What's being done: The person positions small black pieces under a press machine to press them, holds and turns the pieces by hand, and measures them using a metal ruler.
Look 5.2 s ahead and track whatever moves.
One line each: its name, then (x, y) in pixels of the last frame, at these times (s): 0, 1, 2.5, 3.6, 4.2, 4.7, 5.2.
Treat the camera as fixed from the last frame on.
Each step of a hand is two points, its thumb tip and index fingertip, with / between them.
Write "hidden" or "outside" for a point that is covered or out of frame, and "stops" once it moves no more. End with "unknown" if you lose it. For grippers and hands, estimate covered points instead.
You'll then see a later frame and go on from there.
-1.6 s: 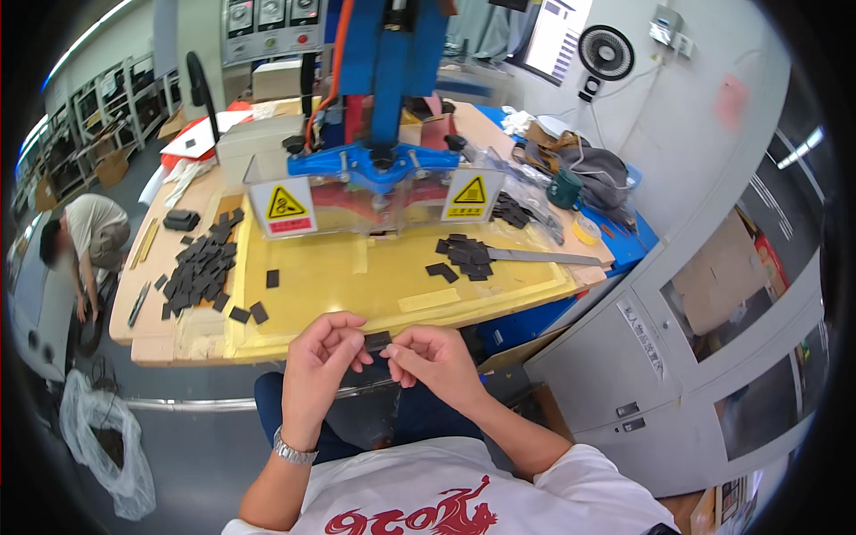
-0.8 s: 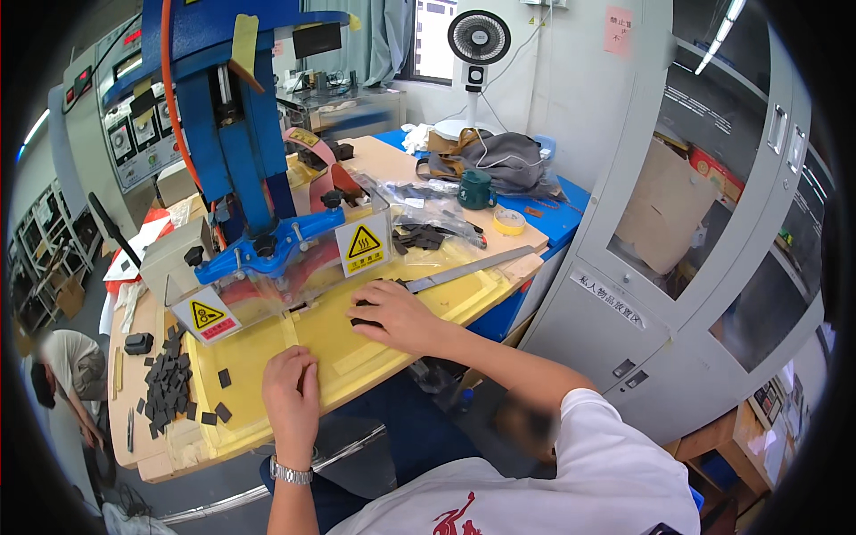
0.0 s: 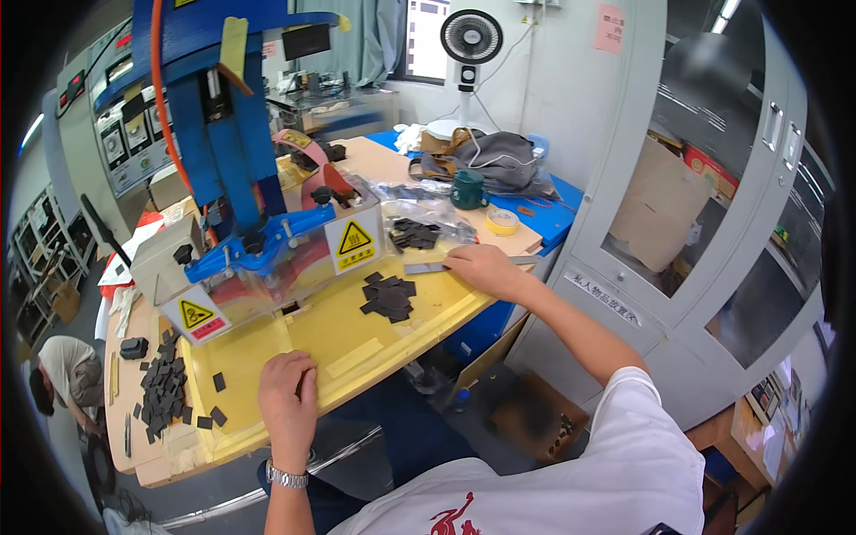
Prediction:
small black piece: (290, 309) (298, 304) (298, 307) (304, 362) stops
small black piece: hidden hidden hidden (304, 349) (304, 352) (304, 362) (310, 367)
left hand: (309, 375)/(308, 369) (272, 436)/(271, 429) (163, 384)/(162, 383) (296, 369)/(293, 350) (308, 363)/(302, 346) (301, 366)/(305, 361) (311, 377)/(307, 361)
right hand: (459, 272)/(451, 264) (308, 298)/(309, 306) (314, 315)/(321, 313) (315, 346)/(305, 333) (316, 348)/(311, 341) (314, 359)/(316, 365) (317, 366)/(317, 371)

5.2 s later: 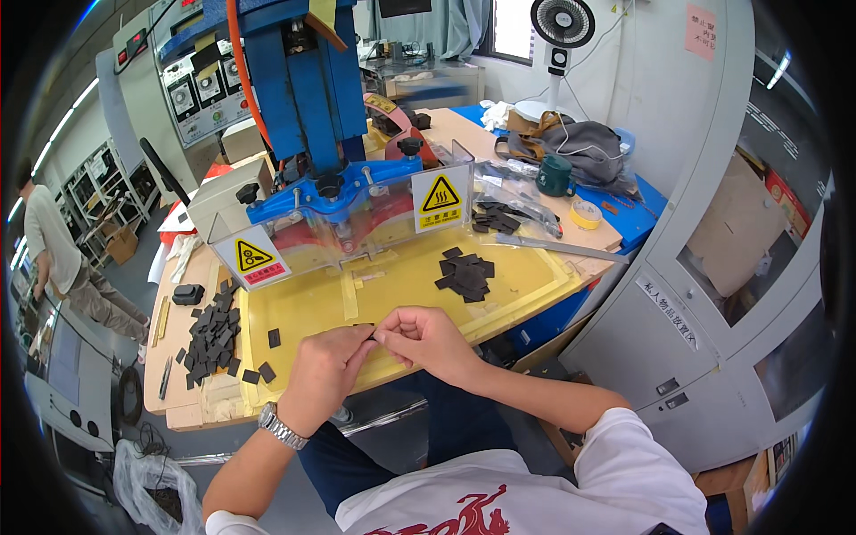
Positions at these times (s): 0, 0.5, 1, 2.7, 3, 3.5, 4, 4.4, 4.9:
small black piece: (365, 330) (365, 330) (365, 330) (365, 330) (365, 330) (365, 330) (365, 330) (364, 338) (364, 396)
small black piece: (372, 337) (361, 306) (363, 271) (363, 270) (357, 274) (360, 271) (356, 279) stops
left hand: (371, 347)/(370, 331) (369, 314)/(368, 298) (321, 326)/(320, 301) (348, 296)/(359, 268) (344, 301)/(356, 274) (346, 299)/(358, 274) (346, 325)/(353, 307) (358, 345)/(352, 332) (353, 394)/(349, 379)
right hand: (379, 336)/(378, 342) (391, 325)/(374, 304) (375, 287)/(374, 263) (386, 287)/(375, 269) (387, 290)/(376, 273) (388, 291)/(377, 272) (389, 302)/(379, 281) (375, 338)/(379, 326) (377, 398)/(374, 386)

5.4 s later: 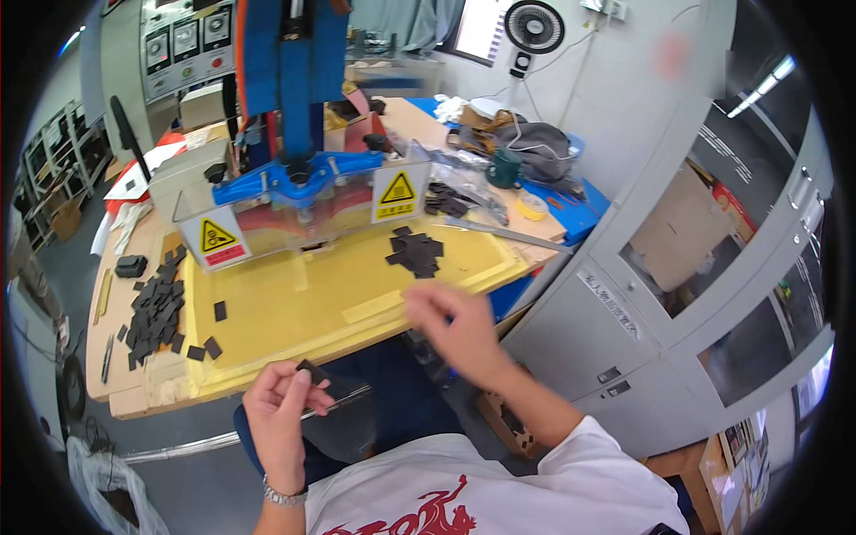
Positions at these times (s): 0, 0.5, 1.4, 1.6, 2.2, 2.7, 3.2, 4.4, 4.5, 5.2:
metal ruler: (507, 234) (510, 231) (543, 247) (565, 271) (394, 354) (395, 309) (402, 287) (400, 282) (400, 282) (399, 297)
small black piece: (310, 372) (290, 357) (289, 353) (294, 352) (282, 357) (279, 348) (286, 348) hidden hidden (280, 344)
left hand: (304, 372)/(308, 369) (298, 370)/(285, 344) (297, 368)/(286, 341) (301, 369)/(287, 336) (291, 372)/(282, 343) (288, 363)/(277, 334) (292, 362)/(283, 330) unknown
right hand: (413, 307)/(410, 295) (511, 238)/(519, 235) (552, 258)/(546, 250) (559, 268)/(552, 264) (355, 331)/(341, 338) (316, 340)/(294, 310) (312, 339)/(300, 305) (309, 337)/(314, 306) (307, 338)/(313, 306) (311, 353)/(322, 327)

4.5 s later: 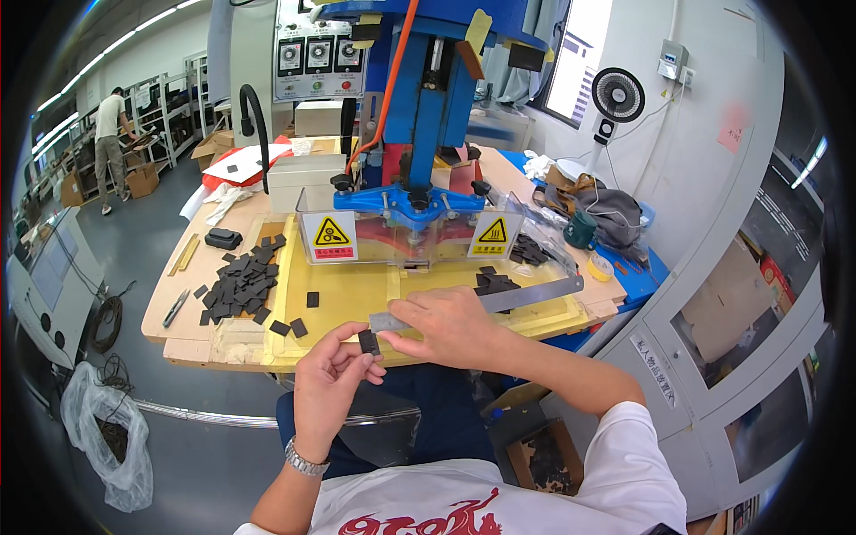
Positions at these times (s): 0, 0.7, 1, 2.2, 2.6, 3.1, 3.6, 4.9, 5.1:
metal ruler: (483, 305) (480, 316) (481, 318) (485, 315) (482, 314) (481, 315) (476, 322) (564, 286) (564, 286)
small black piece: hidden (364, 339) (363, 339) (365, 347) (368, 350) (368, 351) (360, 350) (479, 277) hidden
right hand: (389, 339)/(400, 314) (390, 352)/(405, 332) (392, 352)/(406, 332) (392, 346)/(407, 326) (387, 346)/(403, 325) (387, 348)/(402, 327) (387, 361)/(402, 342) (478, 282)/(480, 278) (414, 275)/(414, 280)

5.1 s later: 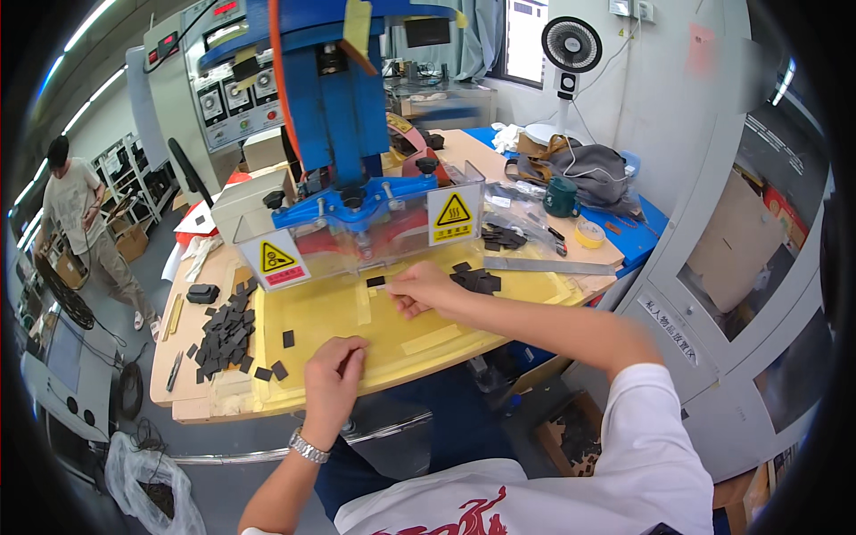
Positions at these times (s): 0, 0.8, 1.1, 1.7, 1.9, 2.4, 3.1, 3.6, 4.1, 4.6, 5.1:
small black piece: (376, 282) (385, 322) (389, 335) stops
small black piece: hidden hidden (226, 301) (374, 354) (390, 372) (387, 343) (383, 289) (378, 282) stops
left hand: (358, 350)/(361, 344) (241, 316)/(239, 313) (221, 302)/(223, 301) (370, 359)/(378, 359) (381, 379)/(392, 375) (388, 359)/(383, 354) (374, 316)/(367, 301) (348, 330)/(348, 316) (368, 306)/(372, 282) stops
right hand: (389, 289)/(391, 293) (398, 310)/(408, 318) (406, 324)/(412, 329) (382, 355)/(380, 348) (396, 377)/(395, 371) (405, 356)/(392, 342) (399, 314)/(392, 286) (381, 306)/(387, 274) (382, 314)/(386, 273) (400, 307)/(390, 284) (399, 301)/(389, 280)

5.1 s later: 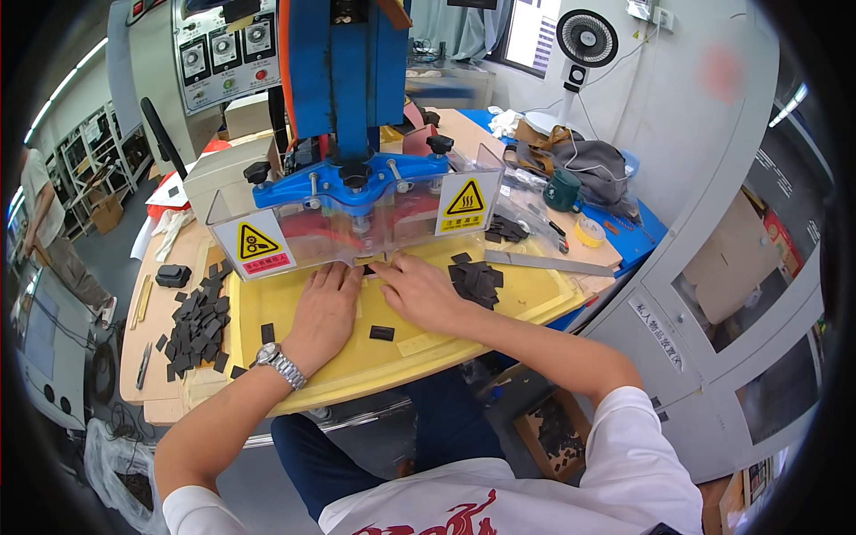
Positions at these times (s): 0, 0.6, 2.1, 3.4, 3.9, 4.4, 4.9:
metal ruler: (550, 263) (550, 263) (550, 263) (536, 230) (492, 341) (487, 323) (486, 316)
small black piece: (381, 333) (381, 333) (383, 332) (350, 355) (355, 370) stops
left hand: (348, 296)/(356, 269) (350, 294)/(357, 265) (377, 339)/(379, 319) (345, 359)/(345, 349) (357, 378)/(351, 346) (355, 381)/(347, 349) unknown
right hand: (387, 290)/(376, 266) (386, 288)/(377, 264) (516, 269)/(512, 260) (537, 254)/(534, 236) (410, 367)/(386, 332) (381, 366)/(370, 333) (379, 362)/(372, 326)

